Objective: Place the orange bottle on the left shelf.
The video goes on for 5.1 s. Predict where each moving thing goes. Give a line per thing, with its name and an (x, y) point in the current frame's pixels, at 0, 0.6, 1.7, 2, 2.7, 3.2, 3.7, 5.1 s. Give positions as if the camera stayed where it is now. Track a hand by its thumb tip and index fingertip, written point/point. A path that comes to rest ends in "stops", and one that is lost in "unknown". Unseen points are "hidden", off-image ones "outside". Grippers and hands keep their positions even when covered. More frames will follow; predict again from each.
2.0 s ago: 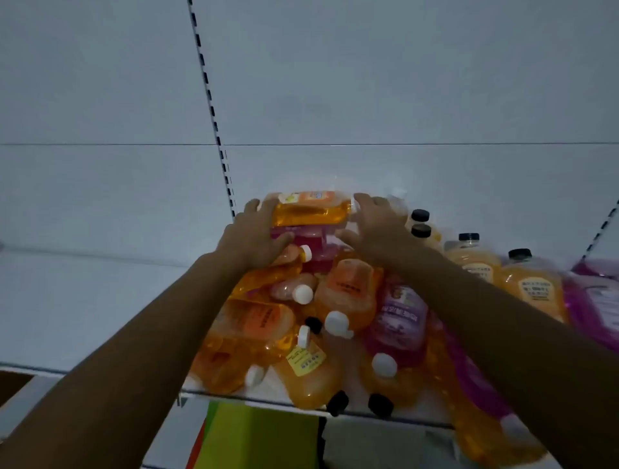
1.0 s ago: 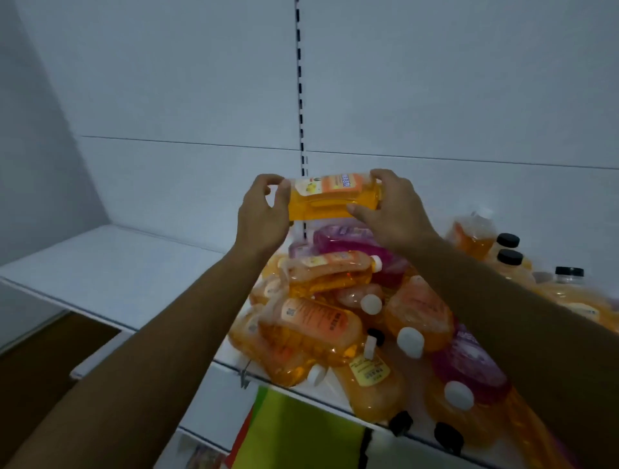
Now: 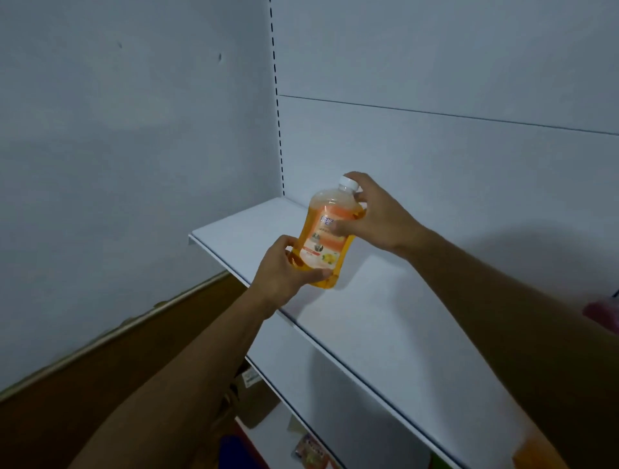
orange bottle with white cap: (326, 235) (301, 203) (305, 184) stops
orange bottle with white cap: outside outside outside outside outside outside outside (290, 198)
left hand: (331, 270)/(308, 245) (303, 223)/(293, 209) (397, 245)/(394, 235) (530, 308)/(528, 280) outside outside outside (288, 215)/(282, 187)
right hand: (325, 226)/(340, 180) (299, 194)/(305, 155) (402, 231)/(414, 214) (574, 290)/(595, 270) outside outside outside (282, 190)/(297, 167)

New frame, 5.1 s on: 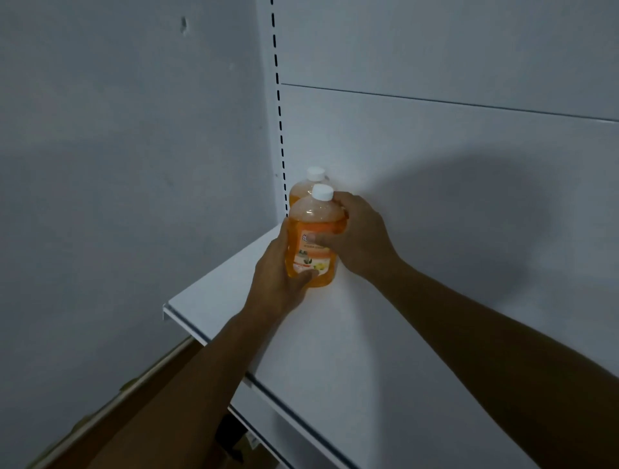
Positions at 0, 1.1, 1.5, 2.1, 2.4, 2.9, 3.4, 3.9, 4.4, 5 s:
orange bottle with white cap: outside outside outside outside outside (433, 363) (284, 271) (282, 261) stops
left hand: (314, 265)/(305, 227) outside unknown

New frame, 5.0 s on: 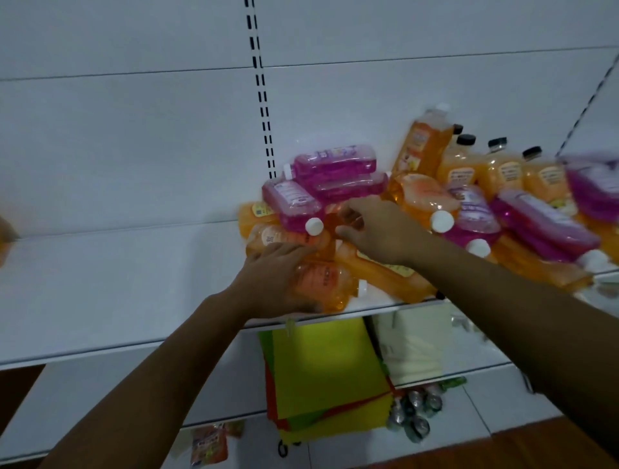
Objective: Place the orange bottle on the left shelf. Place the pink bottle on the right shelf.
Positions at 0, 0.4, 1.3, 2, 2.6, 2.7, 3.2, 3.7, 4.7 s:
orange bottle with white cap: (317, 285) (307, 291) (79, 286) outside outside outside outside hidden hidden
left hand: (322, 306)/(317, 245) (301, 320)/(308, 256) (84, 301)/(62, 274) outside outside outside (217, 250)/(209, 234) (293, 234)/(289, 213) (307, 170)/(294, 157)
right hand: (333, 226)/(334, 213) (322, 263)/(318, 261) (42, 268)/(61, 229) outside outside outside (223, 223)/(225, 191) (331, 204)/(331, 184) (333, 168)/(352, 147)

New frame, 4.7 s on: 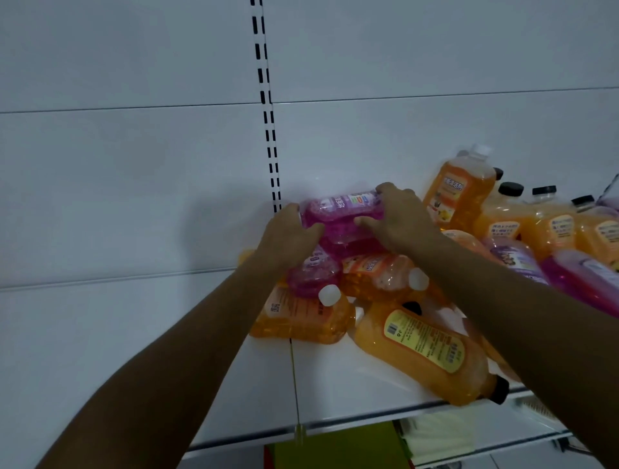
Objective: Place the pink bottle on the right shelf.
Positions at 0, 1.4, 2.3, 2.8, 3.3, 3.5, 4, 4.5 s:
pink bottle with white cap: (340, 208) (530, 187) outside outside outside outside outside outside
left hand: (320, 220)/(304, 203) (591, 141)/(563, 123) outside outside outside outside outside outside
right hand: (351, 218)/(373, 193) (597, 287)/(585, 239) outside outside outside outside outside outside

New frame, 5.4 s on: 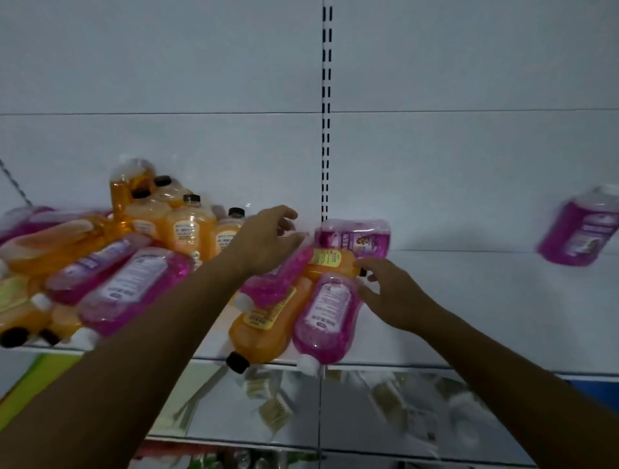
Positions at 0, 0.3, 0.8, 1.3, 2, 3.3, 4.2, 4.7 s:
pink bottle with white cap: (327, 319) (327, 319) (327, 319) (333, 322) (392, 280) outside outside outside
left hand: (306, 233)/(299, 214) (293, 260)/(285, 235) (298, 278)/(294, 248) (337, 372)/(327, 303) (399, 262)/(384, 259) outside (525, 239)/(511, 213) (325, 243)/(313, 219)
right hand: (350, 278)/(351, 263) (343, 306)/(325, 280) (336, 334)/(322, 284) (340, 337)/(330, 286) (402, 310)/(411, 286) outside (517, 266)/(530, 252) (340, 273)/(341, 244)

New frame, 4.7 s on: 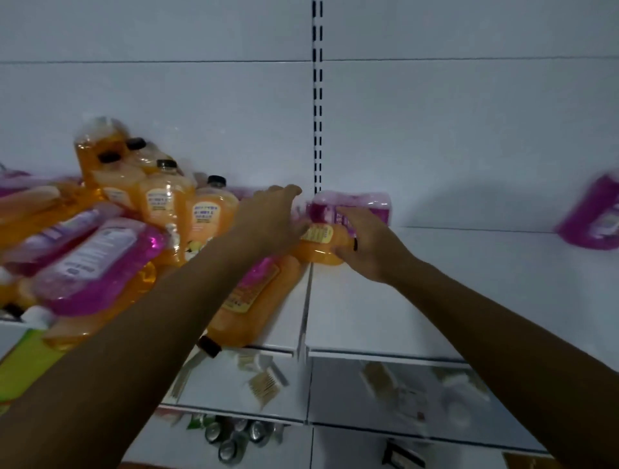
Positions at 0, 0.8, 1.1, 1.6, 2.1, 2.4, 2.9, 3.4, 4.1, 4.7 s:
pink bottle with white cap: (258, 269) (304, 220) (454, 214) outside outside outside hidden hidden hidden hidden
orange bottle with black cap: (251, 305) (251, 305) (251, 305) (251, 305) (251, 305) (251, 305) (251, 305) (265, 287) (260, 294) (268, 295)
left hand: (313, 218)/(302, 190) (306, 231)/(282, 197) (466, 200)/(417, 165) outside outside (603, 232)/(589, 198) (333, 235)/(316, 211) (281, 312)/(258, 253) (280, 285)/(257, 254) (263, 285)/(255, 266)
right hand: (330, 252)/(333, 219) (315, 235)/(318, 193) (440, 238)/(451, 212) outside outside (590, 257)/(596, 246) (365, 255)/(369, 221) (287, 287)/(275, 245) (281, 294)/(265, 249) (284, 291)/(269, 247)

